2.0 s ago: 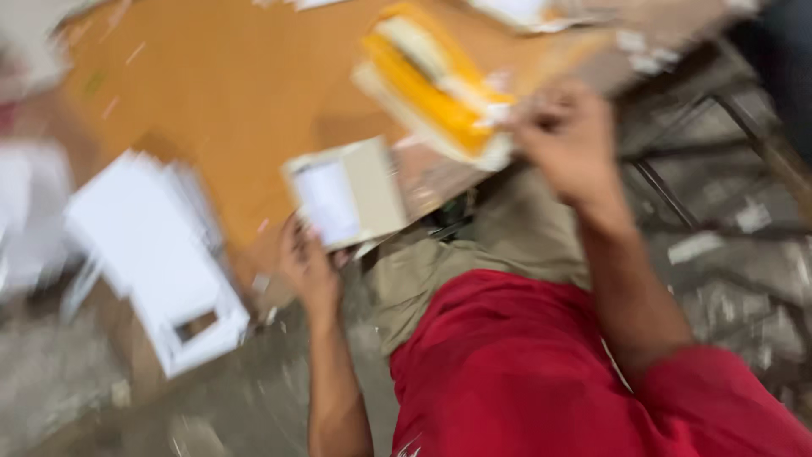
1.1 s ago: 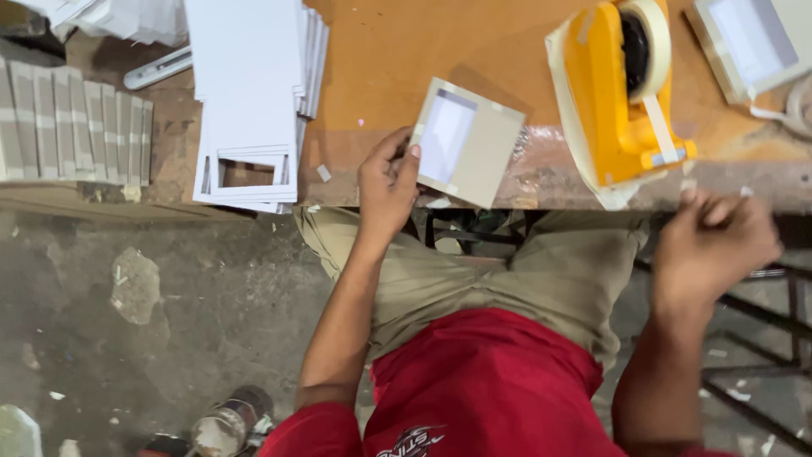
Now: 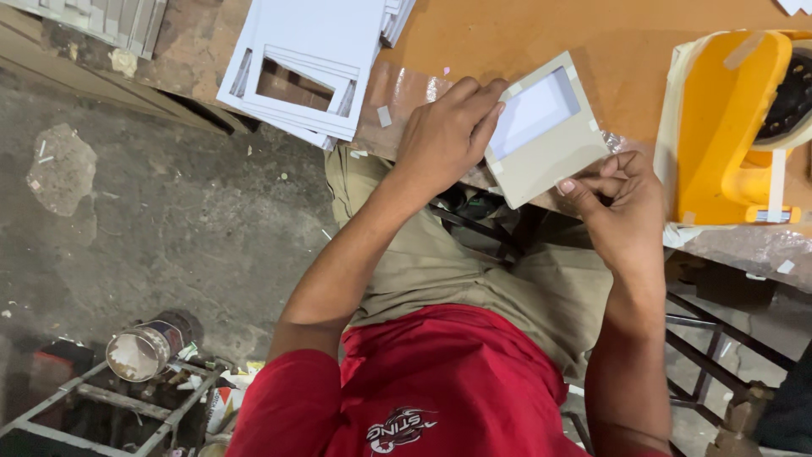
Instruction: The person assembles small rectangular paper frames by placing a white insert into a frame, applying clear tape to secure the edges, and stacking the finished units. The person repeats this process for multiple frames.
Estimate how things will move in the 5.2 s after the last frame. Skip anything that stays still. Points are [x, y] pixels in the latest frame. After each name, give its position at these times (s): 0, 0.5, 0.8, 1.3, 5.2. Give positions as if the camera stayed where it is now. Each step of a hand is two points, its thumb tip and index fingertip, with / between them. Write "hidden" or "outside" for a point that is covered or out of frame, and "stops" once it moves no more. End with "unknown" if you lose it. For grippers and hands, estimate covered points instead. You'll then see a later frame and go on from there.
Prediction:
grey cardboard frame box with window: [540, 129] [542, 125] [541, 145] [552, 175] hidden
left hand: [501, 108]/[505, 82] [496, 108]/[498, 80] [473, 133]/[476, 102] [475, 159]/[483, 132] unknown
right hand: [566, 182]/[600, 173] [571, 173]/[606, 162] [580, 197]/[613, 173] [580, 196]/[591, 175] [470, 200]/[473, 196]

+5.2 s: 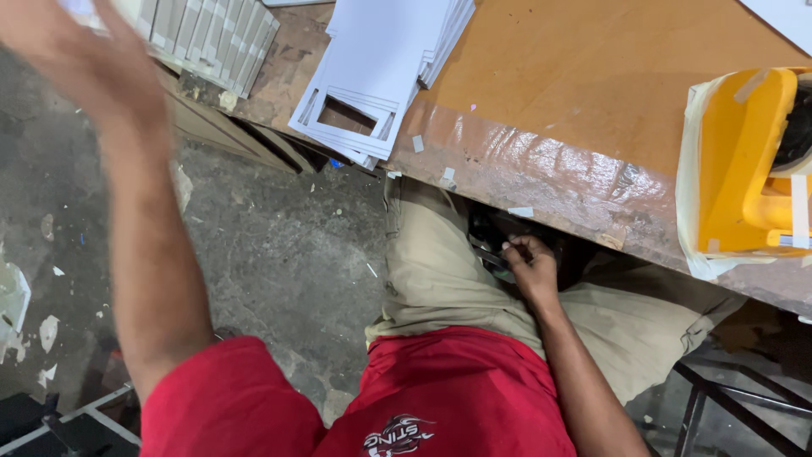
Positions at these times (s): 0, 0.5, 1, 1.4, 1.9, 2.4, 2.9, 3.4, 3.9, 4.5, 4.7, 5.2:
white die-cut card sheet with window: [378, 53] [375, 28] [350, 6] [527, 94] [549, 153] [530, 165] [532, 163] [529, 170] [528, 170] [541, 175] [544, 172] [544, 169]
right hand: [506, 246]/[509, 243] [501, 248]/[504, 244] [500, 247]/[502, 244] [508, 250]/[508, 246] [589, 245]/[613, 237] [634, 156]/[646, 150] [647, 145]/[655, 138] [631, 149]/[642, 132] [625, 150]/[637, 134] [699, 194]/[725, 182] outside outside

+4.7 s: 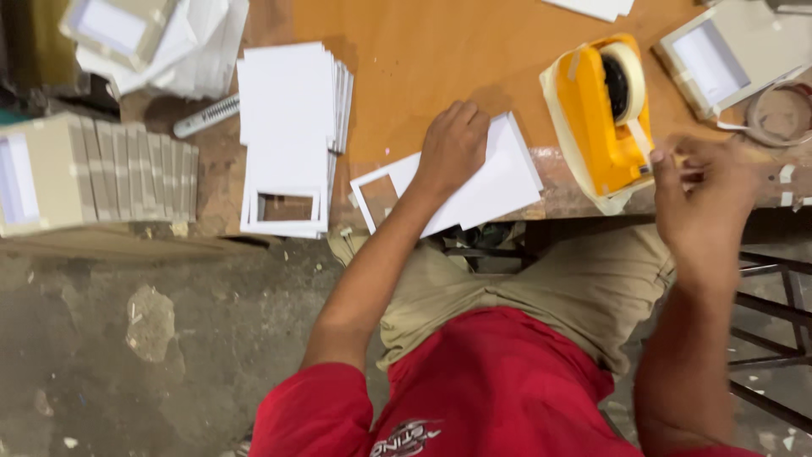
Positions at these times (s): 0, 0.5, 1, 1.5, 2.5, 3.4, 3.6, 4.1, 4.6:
white die-cut card sheet with window: [453, 182] [452, 179] [451, 170] stops
left hand: [482, 126]/[480, 128] [478, 126]/[478, 128] [481, 117]/[477, 119] [482, 113]/[478, 114] [480, 110]/[479, 109] [481, 112]/[479, 112] [482, 112]/[480, 112] [481, 113]/[478, 113] [484, 126]/[486, 118]
right hand: [658, 153]/[669, 141] [659, 148]/[661, 149] [652, 171]/[691, 172] [645, 177]/[677, 182] [654, 152]/[662, 141] [639, 172]/[643, 178] [636, 176]/[640, 181] [640, 187]/[648, 189] [632, 220]/[627, 217]

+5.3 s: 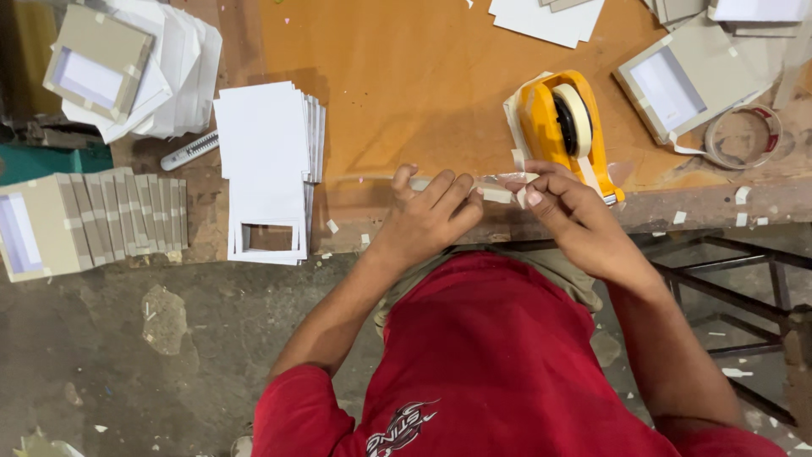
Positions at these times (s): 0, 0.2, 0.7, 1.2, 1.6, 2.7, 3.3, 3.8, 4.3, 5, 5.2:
white die-cut card sheet with window: [434, 185] [427, 178] [422, 176] stops
left hand: [469, 202]/[471, 203] [473, 200]/[470, 208] [474, 203]/[466, 211] [473, 202]/[462, 215] [472, 202]/[461, 217] [474, 207]/[464, 219] [474, 215]/[467, 224] stops
right hand: [525, 197]/[514, 200] [519, 199]/[503, 190] [509, 207]/[511, 203] [505, 209]/[509, 207] [504, 210]/[508, 208] [503, 212]/[504, 203] [502, 217]/[510, 212] [503, 219]/[506, 213] [506, 220]/[506, 216] [506, 218]/[509, 215] [504, 219]/[512, 211]

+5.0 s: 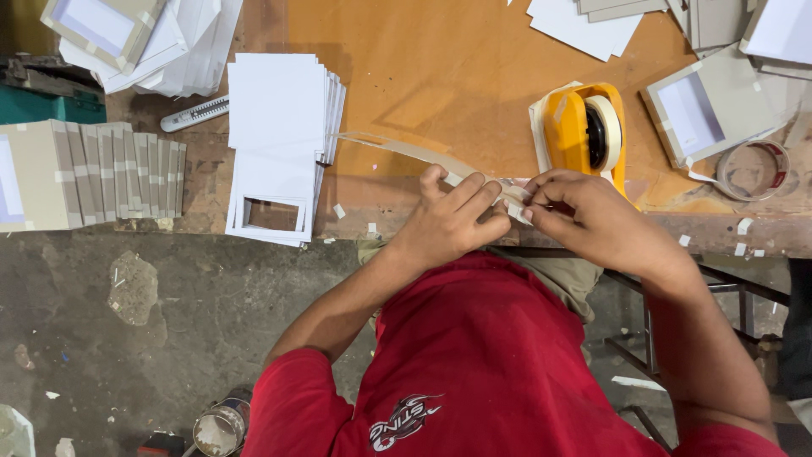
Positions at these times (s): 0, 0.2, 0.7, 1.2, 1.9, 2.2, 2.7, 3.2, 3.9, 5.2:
white die-cut card sheet with window: [441, 165] [442, 164] [434, 188] [440, 216] [442, 213] [446, 211] [448, 218] [424, 216] [426, 175] [452, 179]
left hand: [498, 209]/[491, 218] [500, 211]/[493, 220] [477, 192]/[485, 186] [458, 153]/[461, 147] [474, 144]/[477, 139] [476, 146]/[481, 138] [464, 139]/[470, 130] [435, 151]/[440, 124] [501, 185]/[489, 194] [458, 147]/[463, 133]
right hand: [530, 217]/[531, 214] [527, 217]/[533, 211] [537, 201]/[555, 174] [489, 155]/[492, 146] [487, 153]/[489, 146] [487, 154]/[489, 149] [471, 147]/[472, 137] [510, 129]/[520, 110] [535, 194]/[541, 157] [540, 157]/[557, 127]

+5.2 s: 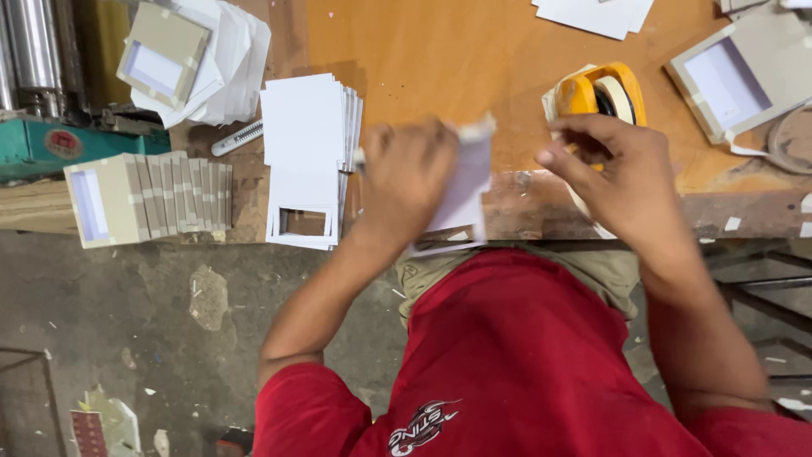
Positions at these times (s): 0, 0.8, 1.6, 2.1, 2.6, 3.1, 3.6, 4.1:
white die-cut card sheet with window: [441, 184] [487, 196] [489, 206] [488, 204] [490, 203] [458, 169] [464, 137] [466, 139]
left hand: [445, 152]/[447, 138] [436, 134]/[439, 121] [447, 138]/[448, 128] [449, 139]/[453, 127] [447, 141]/[451, 135] [385, 206]/[383, 210] [413, 204]/[410, 211] [413, 204]/[408, 213]
right hand: [533, 153]/[550, 120] [462, 136]/[464, 120] [464, 142]/[464, 134] [463, 141]/[463, 134] [463, 148]/[469, 143] [638, 183]/[644, 176] [650, 190]/[661, 182] [691, 229]/[694, 230]

